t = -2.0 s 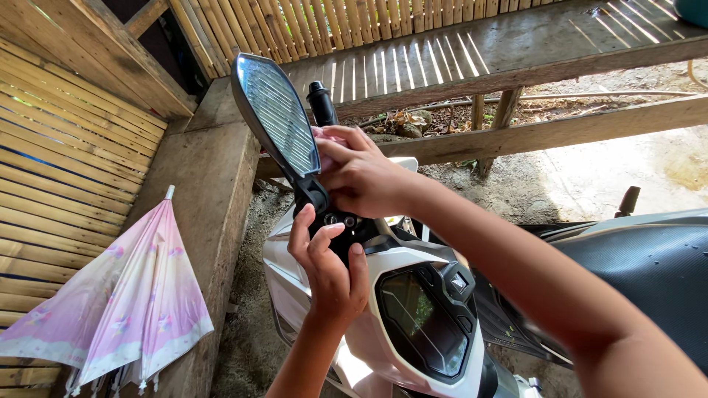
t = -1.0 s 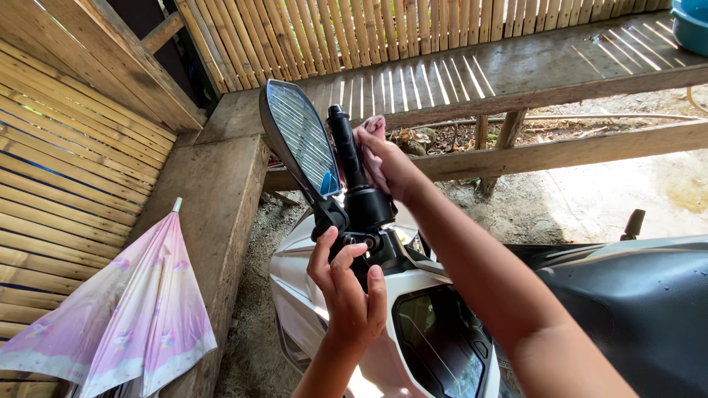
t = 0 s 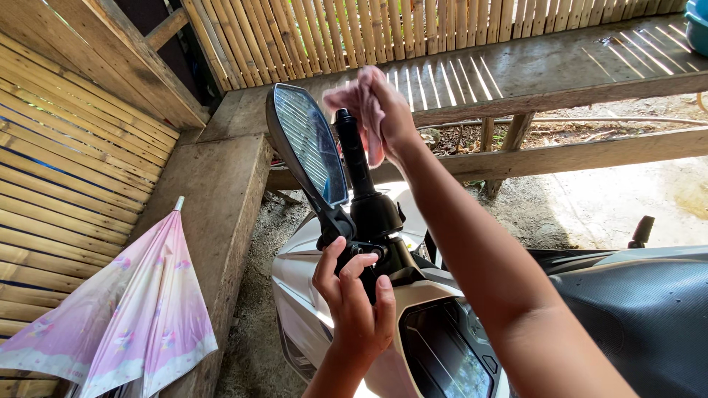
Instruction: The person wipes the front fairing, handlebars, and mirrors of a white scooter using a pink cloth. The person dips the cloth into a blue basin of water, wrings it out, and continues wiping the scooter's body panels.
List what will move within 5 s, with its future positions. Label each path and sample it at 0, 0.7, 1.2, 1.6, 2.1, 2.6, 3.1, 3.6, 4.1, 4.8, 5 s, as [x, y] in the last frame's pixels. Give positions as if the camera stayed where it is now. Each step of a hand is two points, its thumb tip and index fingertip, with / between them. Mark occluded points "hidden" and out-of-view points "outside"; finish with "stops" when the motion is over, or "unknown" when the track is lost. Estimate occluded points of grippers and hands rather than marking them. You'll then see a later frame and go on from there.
pink cloth: [361, 113] [312, 124] [305, 135] [343, 201] [297, 120] [361, 192] [319, 126] [368, 208] [358, 221] [378, 183] [402, 206]
left hand: [383, 280]/[371, 257] [387, 278]/[325, 238] stops
right hand: [356, 87]/[343, 90] [293, 116]/[292, 100] [319, 145]/[298, 130] [352, 206]/[333, 198] [303, 107]/[280, 99] [362, 174]/[342, 163] [320, 112]/[304, 104] [375, 206]/[360, 197] [359, 224]/[349, 218] [385, 178]/[374, 157] [397, 191]/[382, 190]

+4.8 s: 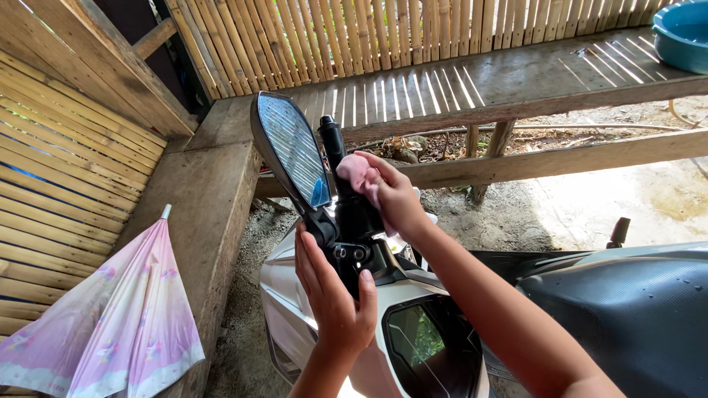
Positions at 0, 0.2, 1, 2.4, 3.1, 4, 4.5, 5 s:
pink cloth: [361, 179] [386, 200] [400, 143] [392, 225] [394, 207] [397, 198] [393, 185] [396, 188]
right hand: [368, 174]/[357, 154] [380, 186]/[366, 186] [418, 133]/[410, 129] [404, 259]/[382, 252] [394, 245]/[385, 231] [375, 235]/[371, 219] [400, 189]/[395, 171] [365, 227]/[350, 200]

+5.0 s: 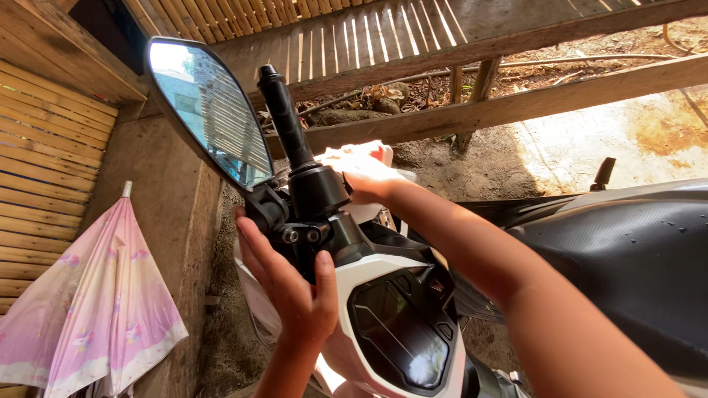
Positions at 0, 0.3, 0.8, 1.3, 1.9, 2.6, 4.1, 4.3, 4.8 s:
pink cloth: [367, 154] [354, 170] [384, 200] [357, 166] [367, 184] [337, 153] [390, 227] [383, 223] [346, 226]
left hand: [321, 256]/[241, 223] [318, 256]/[240, 225] [320, 256]/[245, 224] [319, 257]/[240, 226] [320, 261]/[243, 229] [318, 260]/[242, 230] [367, 309]/[376, 300] [365, 307]/[373, 298] [355, 304]/[364, 291]
right hand: [336, 200]/[318, 171] [360, 180]/[345, 158] [405, 204]/[373, 194] [351, 200]/[342, 187] [373, 196]/[356, 178] [344, 149]/[362, 165] [390, 231]/[396, 224] [395, 232]/[404, 226] [342, 245]/[355, 238]

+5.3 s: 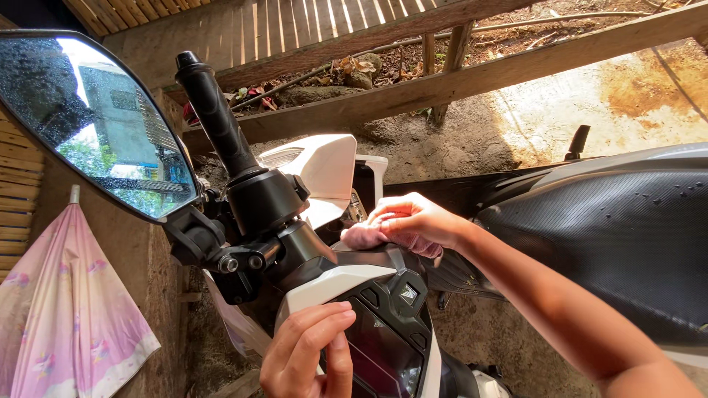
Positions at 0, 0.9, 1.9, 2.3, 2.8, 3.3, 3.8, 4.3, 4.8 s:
pink cloth: [382, 235] [407, 229] [398, 238] [330, 240] [386, 202] [364, 212] [360, 208] [359, 201] [366, 215]
left hand: [337, 325]/[344, 315] [333, 333]/[341, 322] [318, 329]/[328, 318] [327, 333]/[336, 327] [326, 338]/[333, 330] stops
right hand: [379, 230]/[368, 229] [416, 212]/[398, 202] [398, 243]/[368, 252] [333, 241]/[321, 251] [387, 186]/[375, 185] [365, 215]/[363, 209] [365, 223]/[349, 200] [344, 177]/[338, 180] [360, 209]/[351, 205]

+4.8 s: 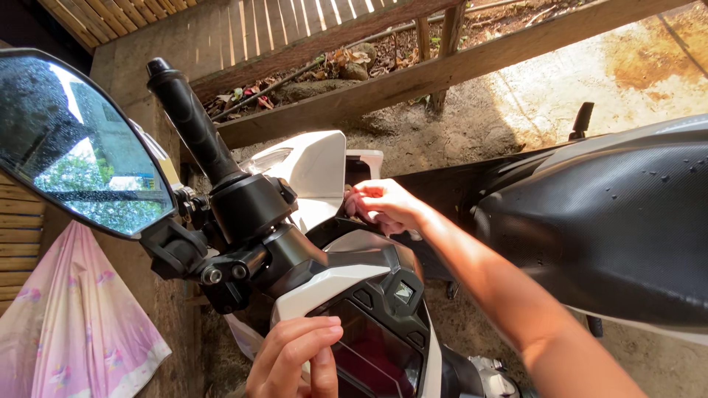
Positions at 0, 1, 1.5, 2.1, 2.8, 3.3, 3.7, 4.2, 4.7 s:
pink cloth: [367, 210] [360, 190] [360, 199] [361, 210] [359, 209] [368, 211] [380, 241] [365, 205] [365, 210]
left hand: [323, 336]/[328, 328] [326, 342]/[331, 338] [325, 351]/[327, 346] [326, 352]/[324, 346] [328, 338]/[329, 340] [328, 334]/[328, 337] [327, 372]/[330, 364] [335, 362]/[330, 358] [326, 342]/[330, 340]
right hand: [360, 204]/[351, 201] [356, 186]/[346, 183] [336, 180]/[332, 183] [366, 222]/[360, 220] [354, 209]/[358, 212] [371, 215]/[368, 214] [375, 242]/[376, 240] [365, 208]/[353, 198] [357, 211]/[364, 207]

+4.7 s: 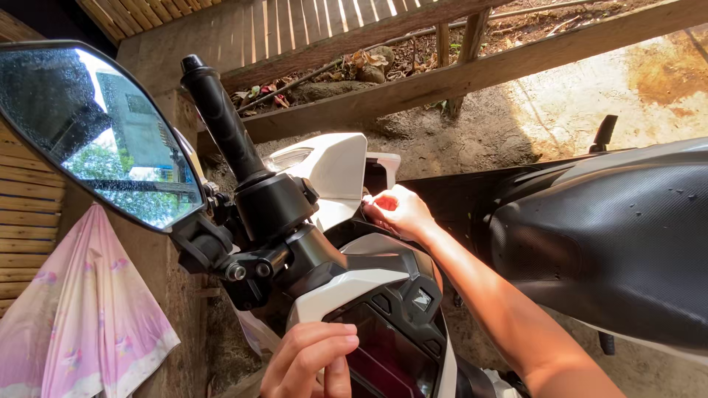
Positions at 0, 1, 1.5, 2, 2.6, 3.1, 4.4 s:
pink cloth: [377, 209] [371, 210] [376, 213] [365, 194] [371, 191] [395, 231] [467, 201]
left hand: [341, 338]/[347, 336] [331, 338]/[339, 334] [337, 343]/[343, 337] [344, 374]/[346, 362] [350, 360]/[347, 354] [340, 351]/[345, 346] [328, 392]/[334, 385]
right hand: [369, 210]/[376, 206] [361, 213]/[370, 209] [374, 211]/[374, 213] [351, 178]/[346, 180] [374, 179]/[363, 189] [395, 232]/[389, 232] [490, 170]/[445, 147]

